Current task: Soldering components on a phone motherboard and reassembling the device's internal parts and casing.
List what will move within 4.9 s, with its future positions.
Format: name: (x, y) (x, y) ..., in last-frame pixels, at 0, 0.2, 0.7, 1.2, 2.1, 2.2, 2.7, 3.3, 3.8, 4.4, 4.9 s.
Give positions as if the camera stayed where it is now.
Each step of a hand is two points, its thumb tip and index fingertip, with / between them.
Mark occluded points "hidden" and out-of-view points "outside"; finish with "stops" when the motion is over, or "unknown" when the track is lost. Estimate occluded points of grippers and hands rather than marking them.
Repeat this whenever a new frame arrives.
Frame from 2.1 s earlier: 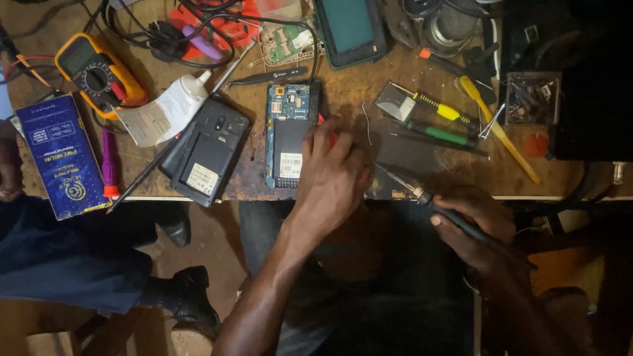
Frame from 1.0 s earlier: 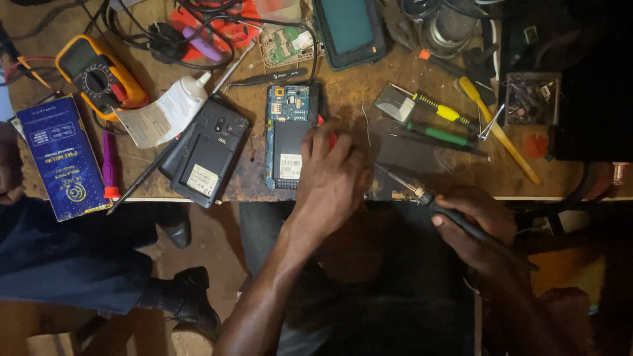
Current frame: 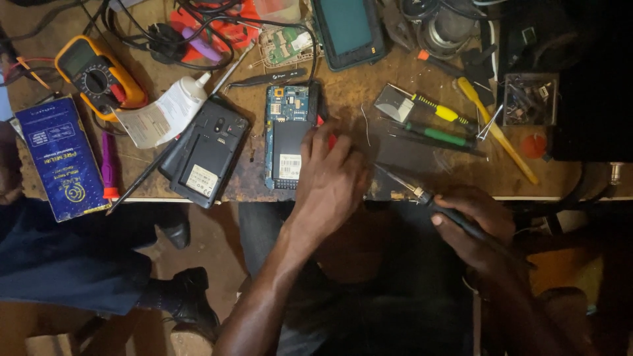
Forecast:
left hand: (365, 167)/(361, 166) (365, 166)/(360, 166) (365, 166)/(360, 163) (365, 168)/(361, 163) (366, 167)/(362, 164) (366, 169)/(364, 161) (364, 169)/(360, 164) (364, 168)/(360, 163) (367, 164)/(362, 152) (363, 166)/(358, 162) (366, 165)/(359, 159)

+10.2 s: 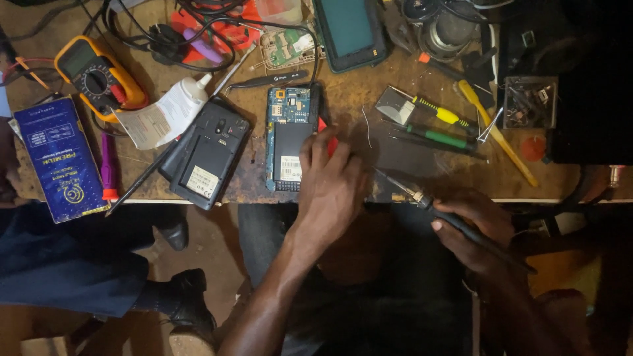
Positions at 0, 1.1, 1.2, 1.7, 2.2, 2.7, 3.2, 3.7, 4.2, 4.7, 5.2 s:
black-handled soldering iron: (456, 222) (461, 212) (462, 214) (470, 217) (470, 216) (470, 218) (457, 205) (390, 210) stops
opened phone with exposed blue motherboard: (293, 138) (293, 138) (293, 138) (299, 140) (304, 138) (301, 146) (299, 152) stops
red phone battery: (330, 142) (330, 142) (330, 142) (330, 142) (333, 149) (319, 137) (301, 120) stops
tiny metal phone component: hidden hidden hidden hidden hidden hidden (340, 202) (353, 225) (359, 224) (367, 227) (363, 230)
left hand: (365, 169)/(359, 168) (279, 149)/(275, 146) (276, 131)/(273, 127) (289, 114)/(282, 118) (322, 126)/(319, 125) (335, 150)/(333, 142) (339, 206)/(338, 201) (352, 236)/(345, 223) (353, 235)/(349, 226) (369, 240)/(355, 220) (367, 238)/(358, 224)
right hand: (431, 220)/(437, 205) (457, 218)/(460, 200) (458, 220)/(463, 202) (463, 222)/(470, 204) (466, 223)/(472, 203) (464, 225)/(470, 206) (471, 250)/(464, 224) (369, 229)/(376, 218) (369, 228)/(369, 221) (382, 228)/(397, 215) (377, 230)/(390, 215)

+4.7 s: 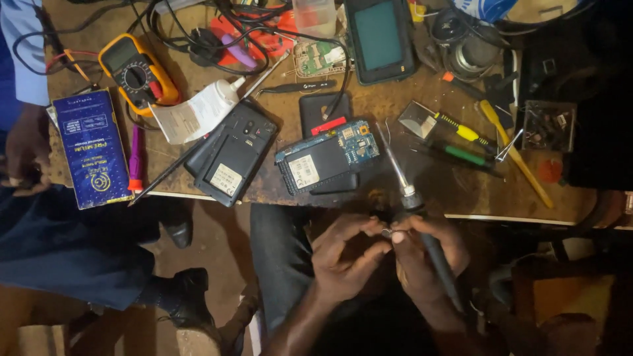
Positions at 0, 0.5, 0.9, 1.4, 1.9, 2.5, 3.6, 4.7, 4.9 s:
black-handled soldering iron: (417, 217) (414, 216) (432, 178) (406, 175) (431, 210) (462, 216) (449, 191) (455, 199) (454, 198)
tiny metal phone component: (387, 232) (383, 235) (349, 202) (326, 182) (339, 180) (344, 174) stops
left hand: (389, 245)/(377, 224) (387, 243)/(380, 229) (353, 206)/(345, 202) (329, 189)/(323, 186) (343, 186)/(334, 181) (342, 181)/(335, 173) (344, 178)/(338, 170) stops
right hand: (400, 235)/(416, 224) (396, 236)/(410, 223) (407, 180)/(416, 167) (387, 179)/(389, 161) (427, 230)/(437, 206) (444, 216)/(450, 200) (432, 199)/(437, 182) (435, 204)/(438, 187) (432, 206)/(435, 186)

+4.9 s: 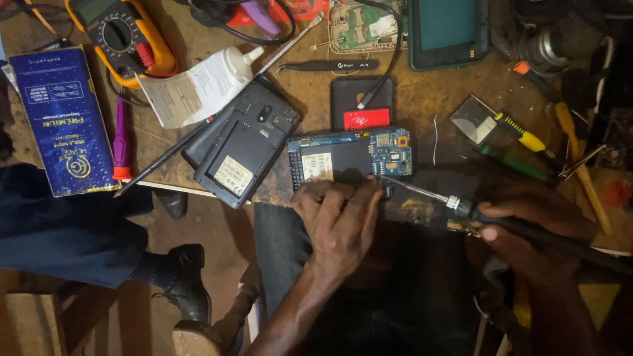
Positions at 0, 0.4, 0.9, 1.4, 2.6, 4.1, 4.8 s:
right hand: (479, 228)/(486, 206) (482, 229)/(482, 208) (489, 232)/(496, 210) (479, 230)/(483, 210) (489, 230)/(495, 211) (493, 230)/(500, 209) (494, 231)/(500, 210)

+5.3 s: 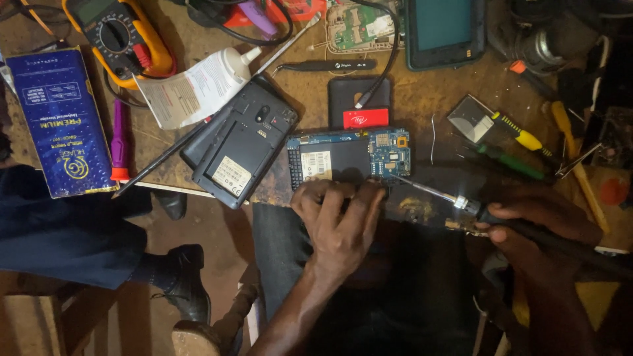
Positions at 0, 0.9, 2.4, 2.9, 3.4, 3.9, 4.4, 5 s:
right hand: (491, 228)/(499, 208) (483, 229)/(489, 209) (480, 232)/(487, 214) stops

